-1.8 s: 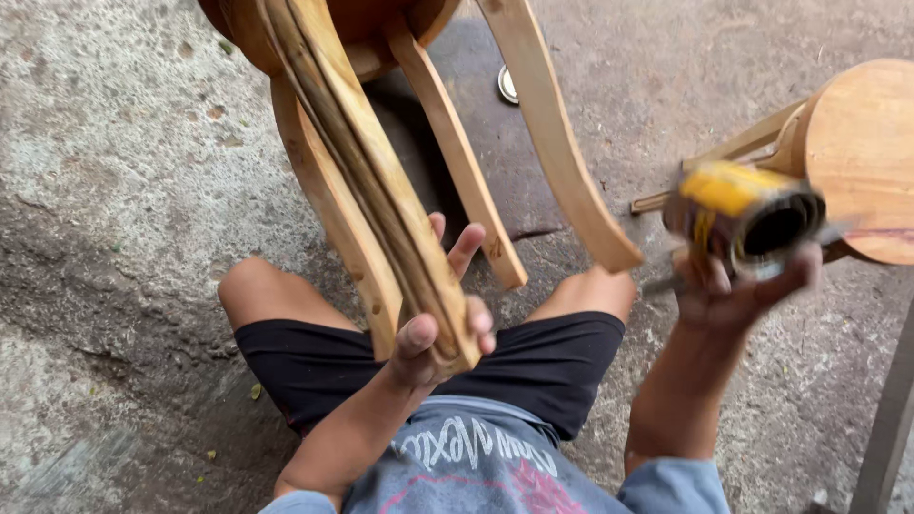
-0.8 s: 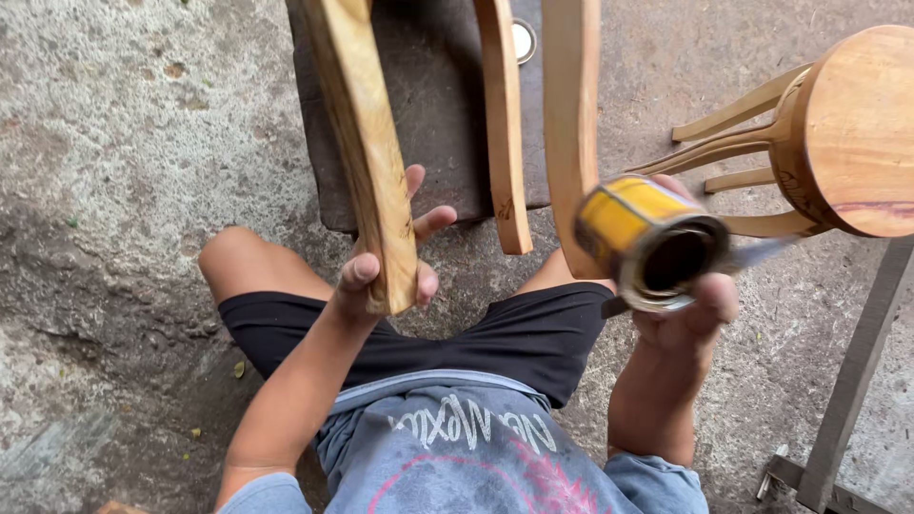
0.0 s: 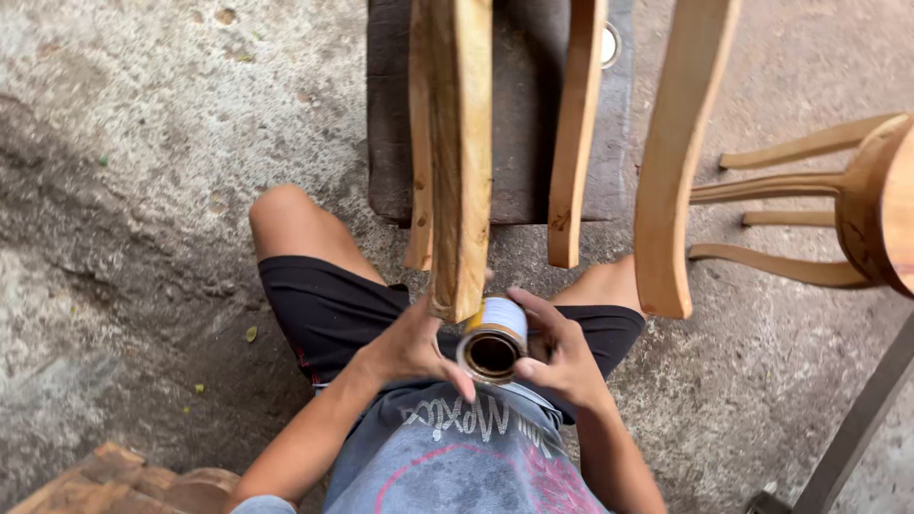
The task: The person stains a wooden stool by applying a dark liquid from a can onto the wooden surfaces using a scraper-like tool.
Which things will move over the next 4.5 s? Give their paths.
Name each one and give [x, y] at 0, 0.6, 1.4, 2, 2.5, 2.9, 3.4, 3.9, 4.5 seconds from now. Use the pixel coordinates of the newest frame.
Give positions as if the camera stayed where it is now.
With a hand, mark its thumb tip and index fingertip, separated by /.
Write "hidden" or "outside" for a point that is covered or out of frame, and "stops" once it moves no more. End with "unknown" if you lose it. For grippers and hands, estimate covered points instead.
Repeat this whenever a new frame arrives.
yellow can of wood stain: [493, 340] [341, 207] [551, 82] [535, 76] [537, 72] [541, 72] stops
small metal scraper blade: [629, 293] [526, 268] [526, 258] [510, 250] [505, 252] [518, 239] [529, 257] [519, 247] [532, 247]
left hand: [463, 400]/[473, 285] [370, 223]/[333, 172] [591, 154]/[550, 14] [572, 154]/[534, 26] [580, 150]/[533, 8] [577, 151]/[538, 14] [579, 151]/[539, 20] [576, 153]/[532, 3] [582, 151]/[543, 22]
right hand: [521, 363]/[512, 293] [517, 279]/[531, 253] [525, 275]/[526, 261] [510, 276]/[509, 252] [512, 276]/[513, 252] [520, 267]/[517, 241] [523, 273]/[521, 249] [529, 273]/[526, 250] [532, 269]/[529, 250]

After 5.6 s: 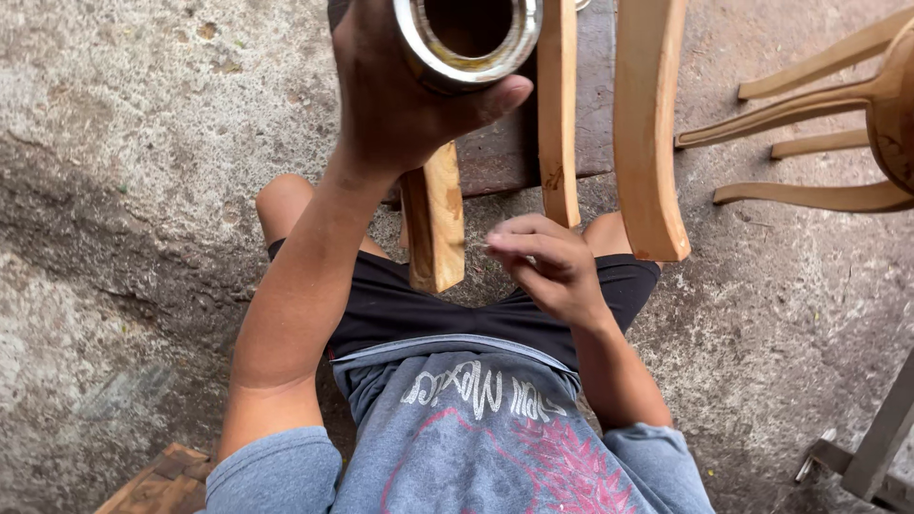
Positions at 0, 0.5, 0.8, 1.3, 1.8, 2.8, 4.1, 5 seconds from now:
yellow can of wood stain: [466, 31] [473, 21] [473, 28] [480, 46] [490, 47] [361, 48] [290, 183] [372, 259]
small metal scraper blade: [497, 250] [544, 261] [548, 264] [565, 268] [660, 286] [614, 266] [539, 222] [586, 257]
left hand: [521, 98]/outside [516, 103]/outside [507, 103]/outside [519, 119]/outside [534, 118]/outside [424, 110]/outside [340, 216]/[268, 140] [440, 277]/[323, 230]
right hand: [508, 258]/[494, 239] [548, 262]/[551, 235] [551, 262]/[555, 237] [568, 271]/[577, 245] [665, 281]/[681, 259] [630, 242]/[633, 232] [536, 241]/[536, 213] [597, 271]/[583, 255]

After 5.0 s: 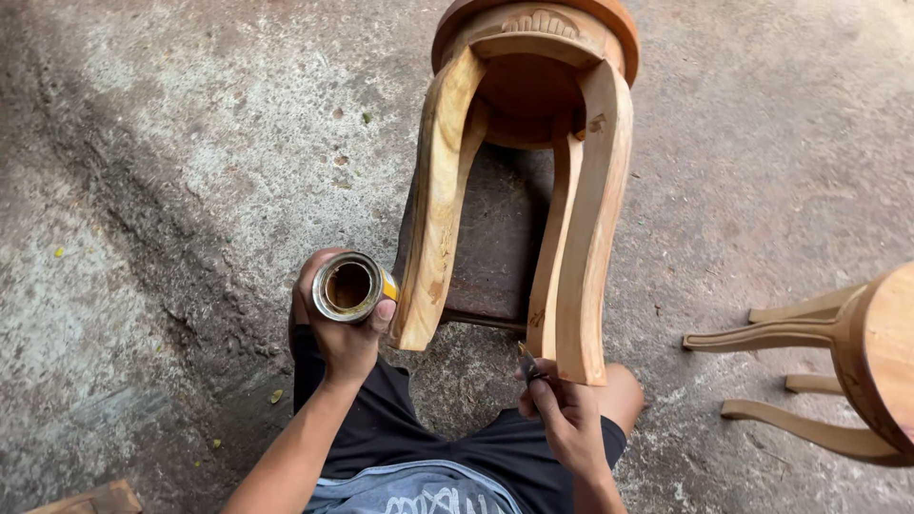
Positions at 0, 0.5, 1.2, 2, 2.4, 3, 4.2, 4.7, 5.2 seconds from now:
yellow can of wood stain: [353, 287] [324, 99] outside outside outside outside outside outside outside
small metal scraper blade: [533, 371] [495, 311] [391, 357] [335, 195] [388, 107] [395, 88] [389, 87] [345, 115] [347, 235]
left hand: [390, 312]/[332, 261] [357, 136]/[298, 68] outside outside unknown
right hand: [538, 385]/[531, 369] [492, 324]/[499, 304] [383, 349]/[390, 362] [335, 202]/[345, 182] [378, 134]/[384, 102] [380, 110]/[390, 74] [379, 108]/[388, 69] [349, 125]/[357, 99] [340, 239]/[347, 239]

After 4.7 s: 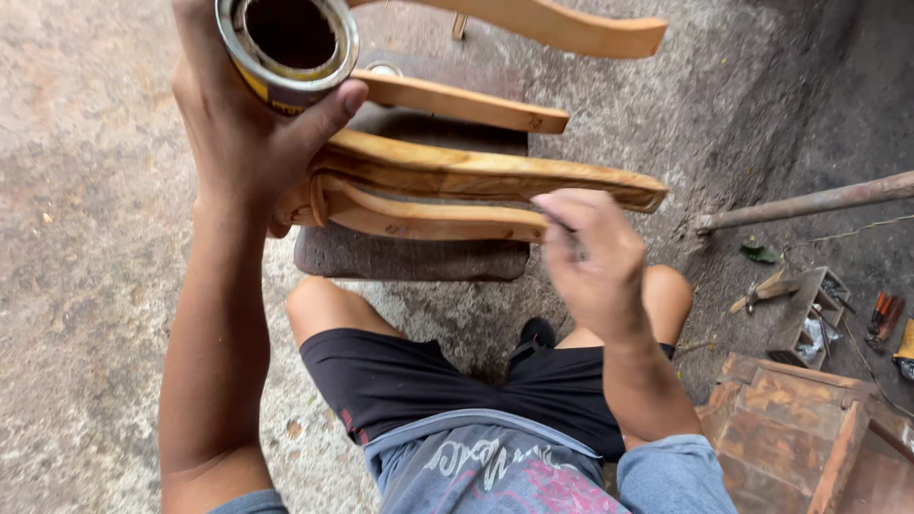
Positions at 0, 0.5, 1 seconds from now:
yellow can of wood stain: [287, 49] [374, 70] [399, 80]
small metal scraper blade: [553, 218] [610, 236] [574, 208]
left hand: [348, 96]/outside [435, 129]/[325, 17] [435, 132]/[362, 41]
right hand: [549, 221]/[543, 198] [610, 247]/[623, 228] [558, 219]/[573, 209]

